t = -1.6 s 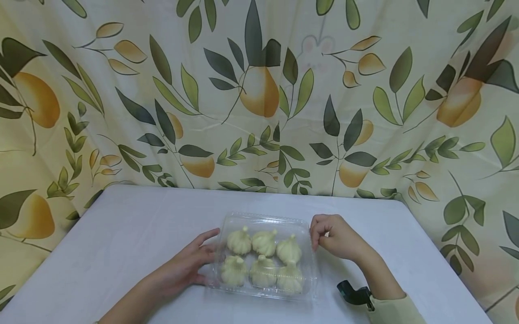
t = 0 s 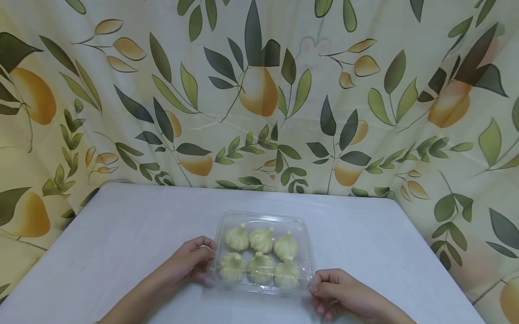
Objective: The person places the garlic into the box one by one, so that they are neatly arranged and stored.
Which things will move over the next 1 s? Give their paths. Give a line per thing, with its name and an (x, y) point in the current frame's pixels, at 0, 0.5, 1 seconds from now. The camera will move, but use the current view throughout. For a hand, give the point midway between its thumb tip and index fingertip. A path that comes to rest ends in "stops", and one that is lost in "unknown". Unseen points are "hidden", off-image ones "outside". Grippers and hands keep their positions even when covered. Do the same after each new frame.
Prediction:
left hand: (225, 254) (223, 288) unknown

